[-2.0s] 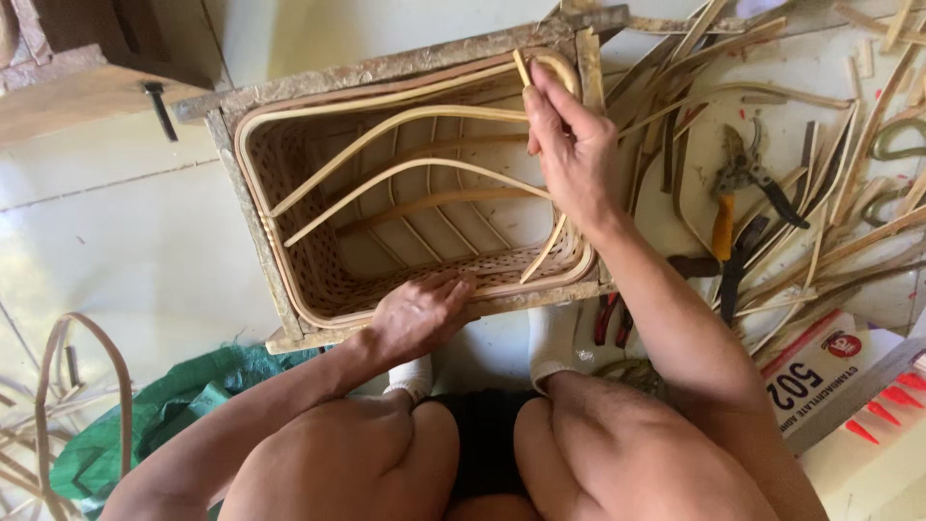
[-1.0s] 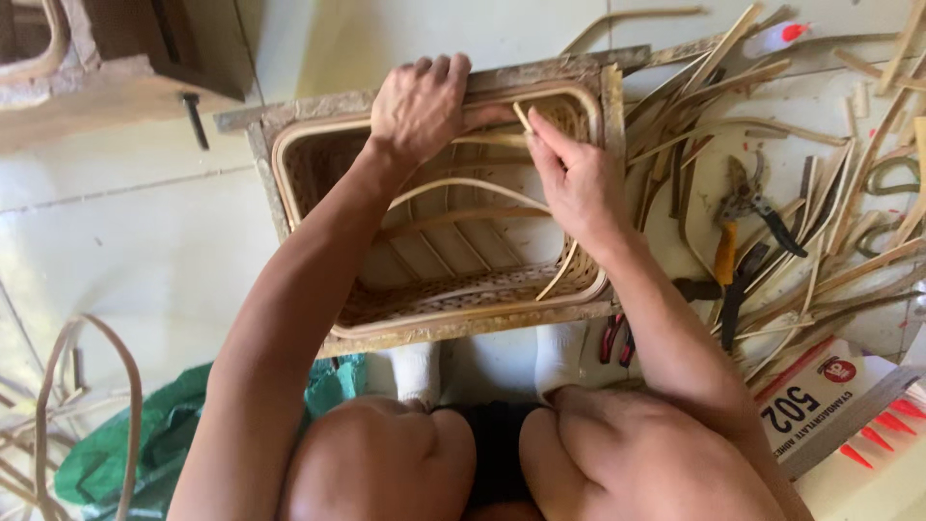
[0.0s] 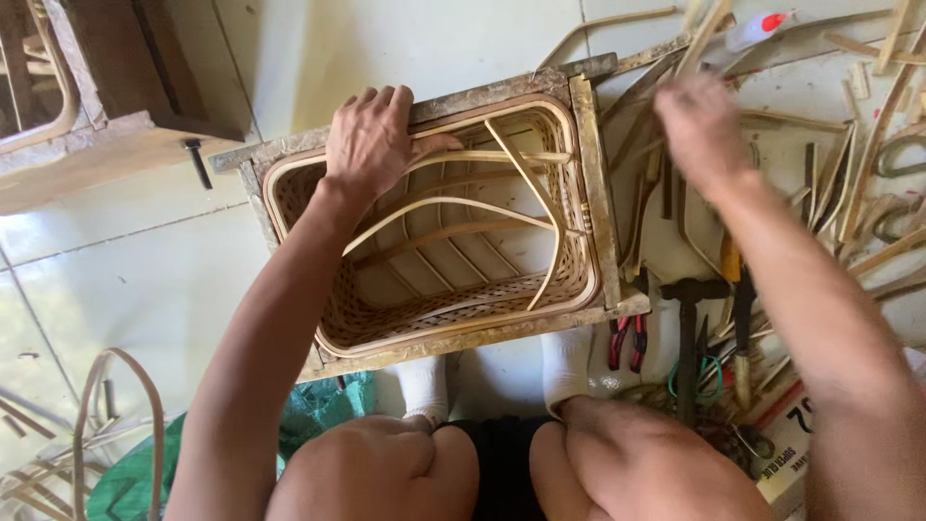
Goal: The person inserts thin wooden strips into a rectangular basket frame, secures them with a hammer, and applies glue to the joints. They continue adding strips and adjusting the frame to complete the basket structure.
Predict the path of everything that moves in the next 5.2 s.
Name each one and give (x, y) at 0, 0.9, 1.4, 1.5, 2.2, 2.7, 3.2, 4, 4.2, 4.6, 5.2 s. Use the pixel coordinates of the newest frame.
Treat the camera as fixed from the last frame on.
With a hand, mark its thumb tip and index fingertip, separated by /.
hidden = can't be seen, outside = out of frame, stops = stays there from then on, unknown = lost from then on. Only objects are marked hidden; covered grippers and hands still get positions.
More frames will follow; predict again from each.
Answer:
thin bent wooden strip: (692, 58) (509, 214) (503, 226) (505, 223) (501, 224) (507, 220) stops
thin bent wooden strip: hidden hidden hidden hidden hidden hidden hidden hidden hidden (696, 111) (626, 193)
left hand: (456, 144)/(403, 94) (455, 352)/(447, 319) (442, 164)/(395, 100) (444, 148)/(393, 110) (433, 133)/(378, 112) (439, 140)/(387, 109) (428, 363)/(417, 312) (429, 353)/(425, 311) (427, 353)/(424, 314) (430, 353)/(421, 317) (455, 358)/(441, 297)
right hand: (692, 94)/(689, 81) (485, 155)/(479, 125) (468, 160)/(464, 138) (466, 158)/(462, 135) (457, 154)/(456, 127) (496, 170)/(503, 150) (695, 134)/(677, 119) (709, 126)/(703, 116) (685, 109)/(684, 105) (670, 116)/(683, 119) (626, 214)/(625, 211)

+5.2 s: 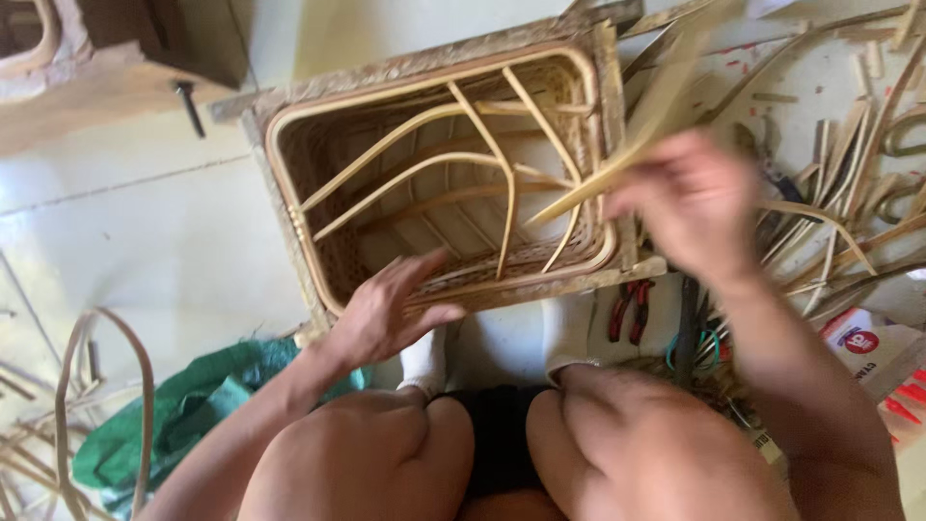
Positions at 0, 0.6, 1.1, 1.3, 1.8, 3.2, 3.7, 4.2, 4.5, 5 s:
thin bent wooden strip: (637, 149) (491, 159) (480, 180) (487, 190) (483, 207) (490, 184) stops
thin bent wooden strip: hidden hidden hidden hidden hidden (638, 157) (514, 160) (451, 181) (446, 189) (455, 198)
left hand: (454, 317)/(441, 255) (448, 321)/(442, 273) (429, 299)/(430, 267) (405, 121)/(418, 74) (390, 109)/(416, 78) (417, 325)/(402, 283) (419, 331)/(402, 290) (416, 329)/(398, 286) (347, 216)/(331, 183) (349, 118)/(386, 80)
right hand: (638, 166)/(637, 163) (460, 109)/(456, 68) (447, 136)/(442, 100) (451, 137)/(448, 106) (437, 154)/(447, 126) (654, 159)/(650, 143) (507, 97)/(514, 33) (411, 126)/(408, 87) (402, 136)/(397, 101) (406, 144)/(398, 124)

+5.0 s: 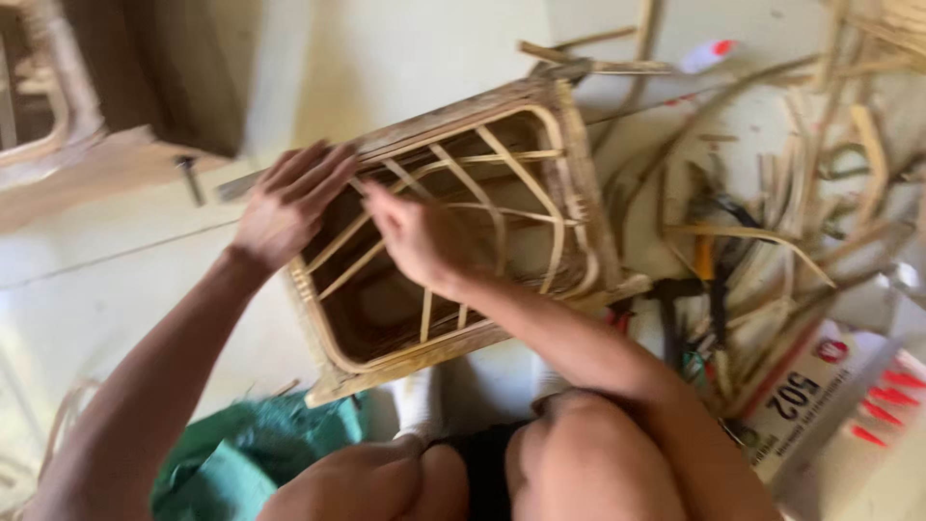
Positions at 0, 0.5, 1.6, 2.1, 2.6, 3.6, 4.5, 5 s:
wider bent wooden strip: hidden hidden (486, 173) (393, 242) (409, 253) (383, 249) stops
hammer with dark handle: (670, 321) (670, 321) (670, 321) (670, 321) (670, 321) (670, 321) (719, 330) (600, 332)
left hand: (321, 191)/(350, 157) (319, 268)/(325, 235) (399, 375)/(386, 339) (395, 377)/(373, 337) (317, 206)/(320, 177) (333, 311)/(337, 276) (388, 450)/(398, 371) (391, 446)/(397, 378)
right hand: (372, 210)/(365, 193) (434, 172)/(431, 148) (449, 106)/(437, 85) (332, 203)/(324, 166) (346, 208)/(334, 174) (601, 203)/(600, 184) (694, 352)/(689, 346) (604, 352)/(599, 321)

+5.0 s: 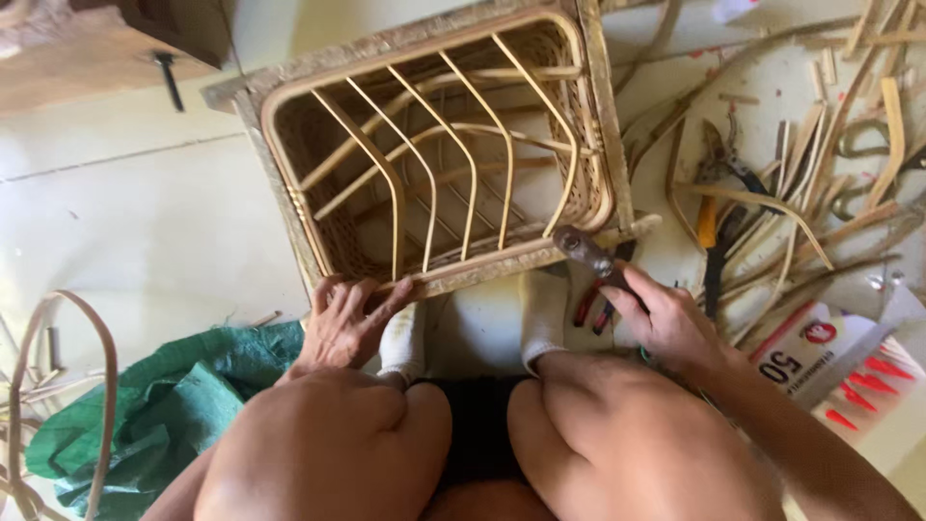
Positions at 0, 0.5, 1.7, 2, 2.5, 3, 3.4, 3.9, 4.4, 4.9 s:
woven basket in rectangular wooden frame: (437, 152) (437, 152) (437, 152) (437, 152) (437, 152) (437, 152) (437, 152) (437, 152) (413, 63) (398, 55)
hammer with dark handle: (611, 275) (466, 300) (266, 134) (325, 32) outside (340, 18) (236, 67) outside outside (635, 103)
left hand: (397, 356)/(409, 288) (302, 285)/(304, 257) (344, 237)/(258, 189) (315, 224)/(242, 172) (313, 224)/(250, 176) (307, 217)/(243, 173) (313, 218)/(246, 170) (294, 179)/(235, 122) (287, 175)/(222, 148) (306, 98)/(278, 64)
right hand: (610, 296)/(608, 266) (484, 319)/(462, 278) (294, 146)/(288, 121) (327, 52)/(322, 45) (370, 20)/(368, 20) (347, 46)/(347, 41) (253, 82)/(245, 65) (437, 44)/(448, 45) outside (604, 93)/(613, 111)

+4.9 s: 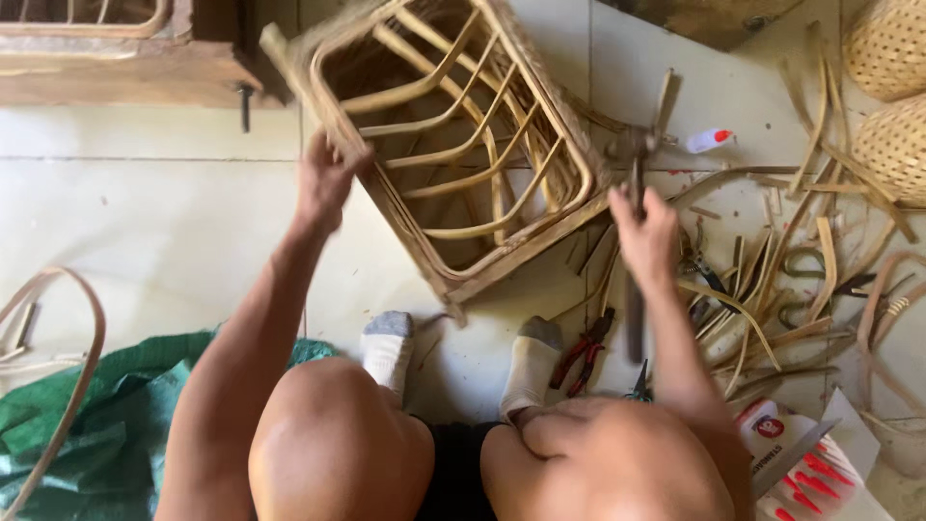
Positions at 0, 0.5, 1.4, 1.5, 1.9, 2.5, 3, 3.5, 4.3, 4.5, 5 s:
woven basket in rectangular wooden frame: (451, 137) (482, 157) (484, 168) (485, 156) stops
hammer with dark handle: (637, 203) (633, 301) (624, 244) (591, 227) (375, 174) (444, 332) (593, 330) (651, 294) (658, 160) (660, 31) outside
left hand: (372, 156)/(351, 127) (394, 193)/(387, 167) (395, 233)/(395, 213) (396, 251)/(394, 225) (394, 258)/(387, 228) (376, 323)/(376, 287) (429, 320)/(465, 291) (436, 317)/(470, 290) (445, 315)/(458, 277) stops
right hand: (614, 191)/(618, 207) (613, 299)/(611, 292) (615, 247)/(612, 255) (597, 235)/(594, 234) (413, 190)/(399, 165) (487, 350)/(471, 312) (588, 347)/(587, 323) (628, 315)/(630, 285) (634, 191)/(621, 194) (636, 63)/(617, 71) (572, 23)/(562, 44)

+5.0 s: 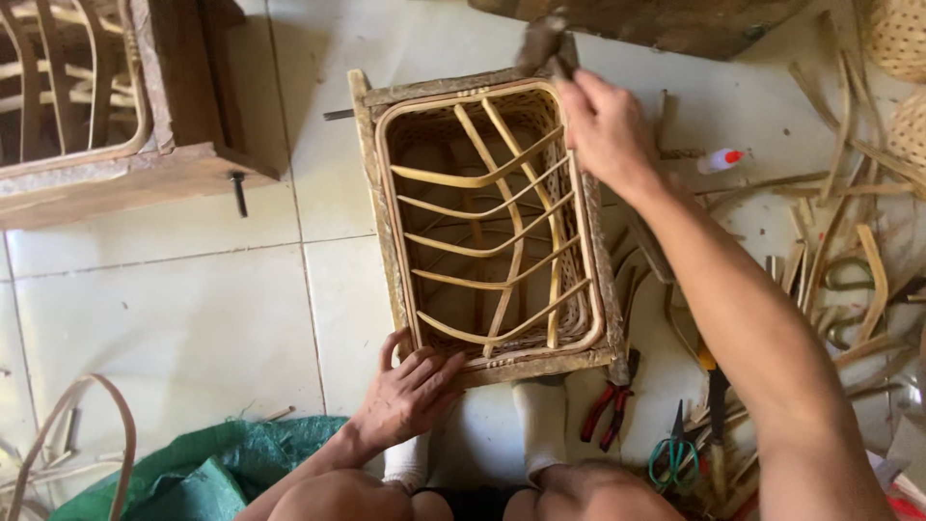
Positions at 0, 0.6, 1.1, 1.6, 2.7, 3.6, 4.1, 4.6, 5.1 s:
hammer with dark handle: (567, 87) (398, 106) (392, 191) (462, 286) (646, 423) (632, 423) stops
small glue bottle with red cap: (719, 161) (719, 161) (719, 161) (719, 161) (719, 161) (716, 150) (456, 155) (464, 144) (441, 105)
left hand: (457, 392)/(464, 353) (453, 392)/(458, 354) (458, 395)/(460, 357) (462, 403)/(464, 360) (431, 397)/(439, 365) (345, 172)/(300, 139) (416, 177)/(390, 128) (413, 178)/(379, 131) (376, 161)/(338, 127)
right hand: (561, 90)/(554, 108) (406, 119)/(418, 144) (402, 194)/(407, 202) (479, 293)/(484, 282) (631, 428)/(639, 421) (692, 162)/(713, 156) (449, 188)/(452, 139) (462, 169)/(464, 137) (457, 119)/(452, 90)

